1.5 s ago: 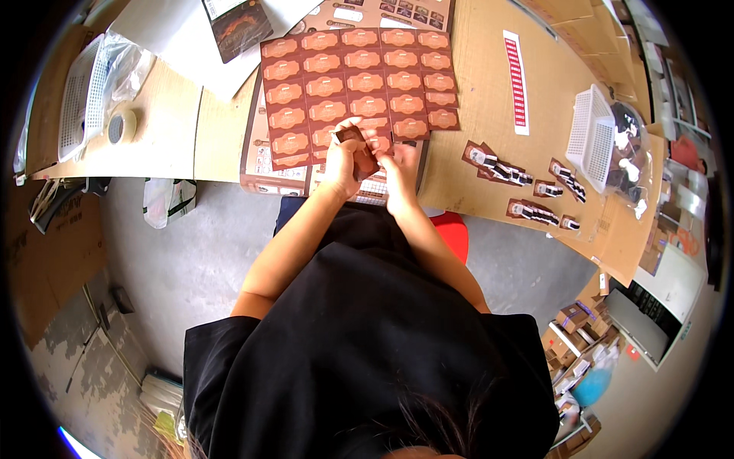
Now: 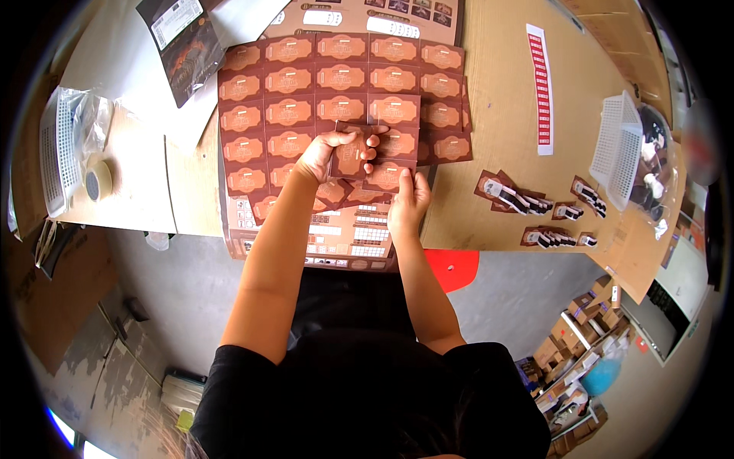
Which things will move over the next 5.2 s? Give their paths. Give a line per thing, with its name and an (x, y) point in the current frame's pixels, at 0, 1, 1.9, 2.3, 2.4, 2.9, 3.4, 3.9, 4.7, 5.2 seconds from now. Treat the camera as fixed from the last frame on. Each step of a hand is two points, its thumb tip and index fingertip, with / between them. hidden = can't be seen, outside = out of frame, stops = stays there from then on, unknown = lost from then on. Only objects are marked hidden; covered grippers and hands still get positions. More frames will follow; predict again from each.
stack of brown cards: (351, 153) (339, 146) (341, 143) (345, 152) (342, 146) (344, 139) (351, 150) (355, 152) (343, 161) (360, 148)
strip of three brown cards: (395, 142) (394, 131) (460, 124) (381, 178) (373, 174) (354, 189) (347, 204) (363, 255) (351, 201) (374, 195)
left hand: (354, 133)/(385, 133) (335, 136)/(364, 102) (336, 128)/(365, 101) (324, 132)/(378, 115) (322, 136)/(373, 115) (344, 144)/(360, 118) (321, 143)/(362, 131) (381, 156)/(359, 128) (330, 172)/(368, 134) (384, 155)/(366, 125)
right hand: (405, 171)/(404, 189) (400, 101)/(405, 104) (465, 89)/(457, 93) (397, 143)/(404, 152) (397, 145)/(399, 152) (394, 168)/(380, 166) (367, 196)/(351, 202) (379, 243)/(360, 248) (379, 198)/(373, 179) (370, 209)/(367, 208)

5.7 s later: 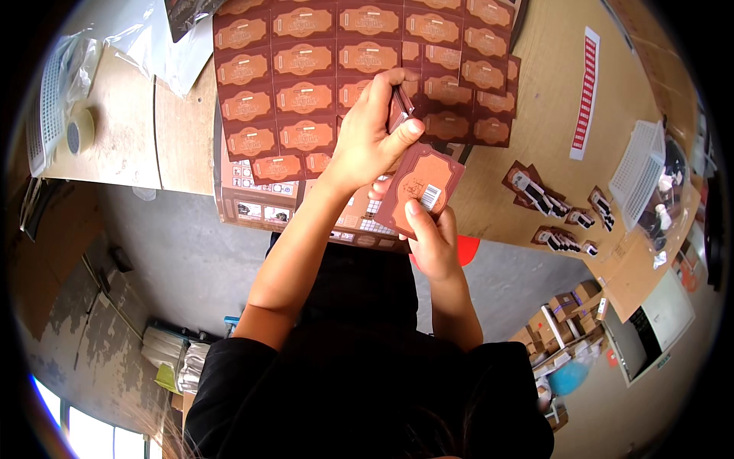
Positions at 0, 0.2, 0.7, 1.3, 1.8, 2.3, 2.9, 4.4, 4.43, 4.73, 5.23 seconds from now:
stack of brown cards: (400, 108) (401, 117) (390, 162) (375, 163) (401, 182) (453, 203) (462, 199) (469, 204) stops
large sheet of brown cards: (336, 52) (336, 52) (336, 52) (336, 52) (336, 52) (336, 52) (336, 54) (393, 55) (394, 58) (395, 67) (390, 86)
strip of three brown cards: (420, 190) (441, 224) (392, 175) hidden hidden hidden hidden hidden hidden hidden hidden
brown card with orange label: (306, 135) (306, 135) (306, 135) (306, 135) (306, 135) (306, 135) (309, 134) (388, 142) (389, 145) (396, 178) (403, 186)
left hand: (429, 128)/(405, 81) (427, 139)/(403, 83) (338, 148)/(408, 120) (347, 112)/(377, 125) (408, 173)/(405, 151) (445, 213)/(461, 187) (252, 114)/(211, 102) (300, 93)/(309, 87) (307, 97)/(316, 89) (297, 122)/(305, 100) (302, 158)/(311, 134)
right hand: (415, 199)/(393, 181) (453, 244)/(413, 228) (384, 202)/(406, 196) (362, 204)/(404, 172) (379, 209)/(416, 186) (433, 217)/(473, 191) (465, 217)/(469, 181) (451, 102)/(460, 90) (453, 102)/(460, 92) (475, 103)/(473, 105) (466, 108)/(461, 106)

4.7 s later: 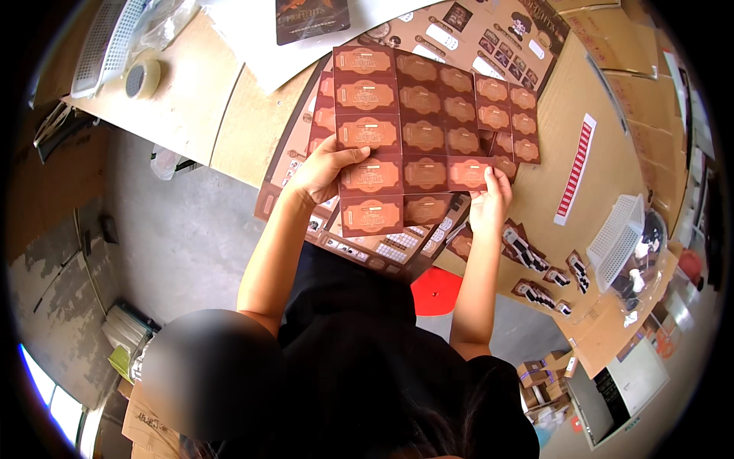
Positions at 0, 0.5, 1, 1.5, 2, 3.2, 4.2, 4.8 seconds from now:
large sheet of brown cards: (442, 130) (432, 141) (422, 144) (426, 140) (424, 139) (393, 109) (396, 123) (396, 123)
brown card with orange label: (425, 210) (425, 220) (417, 216) (424, 211) (419, 211) (416, 203) (449, 242) (446, 232)
brown card with orange label: (385, 183) (385, 183) (385, 183) (385, 183) (385, 183) (385, 183) (385, 183) (393, 205)
left hand: (369, 149)/(373, 135) (362, 177)/(370, 162) (362, 181)/(365, 175) (362, 171)/(366, 169) (360, 171)/(363, 165) (406, 158)/(418, 129) (407, 182)/(405, 188) (395, 192)/(403, 203)
right hand: (489, 168)/(487, 168) (480, 171)/(476, 169) (423, 209)/(422, 201) (429, 206)/(426, 195) (424, 210)/(422, 199) (420, 206)/(423, 196) (452, 248)/(460, 234) (449, 240)/(464, 229)

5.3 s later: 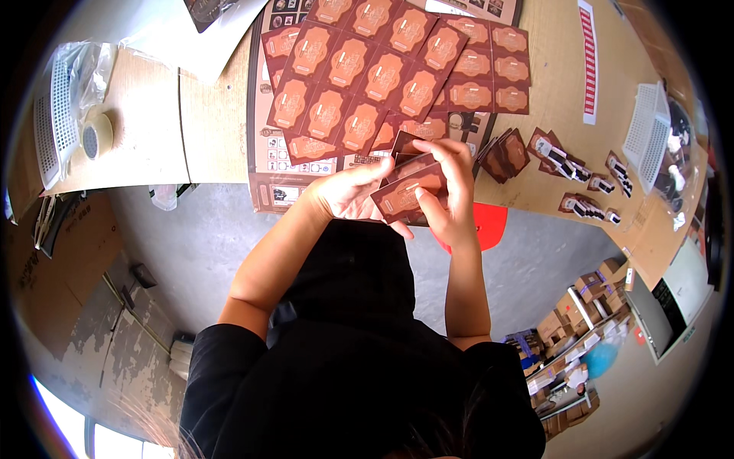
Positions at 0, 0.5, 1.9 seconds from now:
brown card with orange label: (411, 193) (417, 179) (500, 177)
brown card with orange label: (405, 149) (391, 160) hidden
left hand: (386, 153)/(429, 166) (409, 207)/(421, 216) (447, 150)/(467, 178)
right hand: (427, 187)/(421, 147) (430, 186)/(434, 136) (521, 184)/(517, 183)

